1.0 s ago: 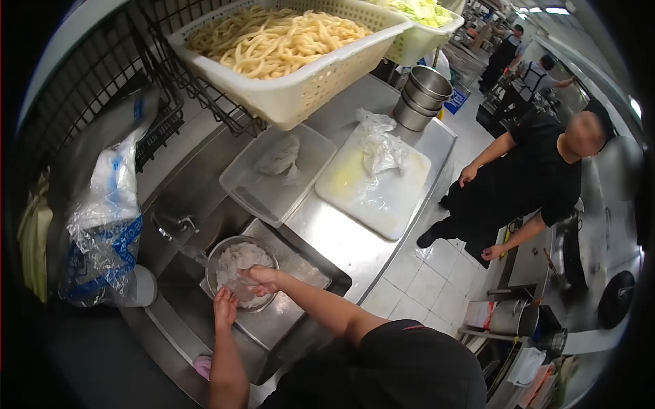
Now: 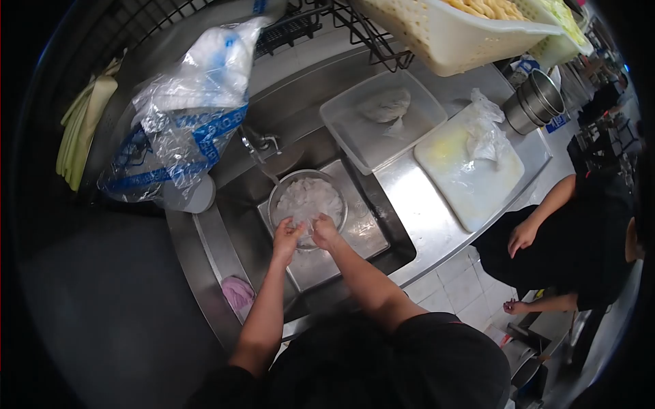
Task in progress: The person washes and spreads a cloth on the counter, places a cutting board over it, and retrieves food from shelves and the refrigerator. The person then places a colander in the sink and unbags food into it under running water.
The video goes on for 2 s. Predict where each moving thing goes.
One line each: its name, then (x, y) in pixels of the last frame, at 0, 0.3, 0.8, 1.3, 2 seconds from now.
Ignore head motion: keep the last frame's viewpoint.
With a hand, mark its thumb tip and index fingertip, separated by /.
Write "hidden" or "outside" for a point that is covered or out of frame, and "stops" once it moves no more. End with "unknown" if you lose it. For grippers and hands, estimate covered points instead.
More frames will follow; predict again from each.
right hand: (309, 222)/(307, 213) (311, 228)/(304, 219) (305, 230)/(300, 225) (300, 217)/(296, 220) (309, 204)/(305, 205)

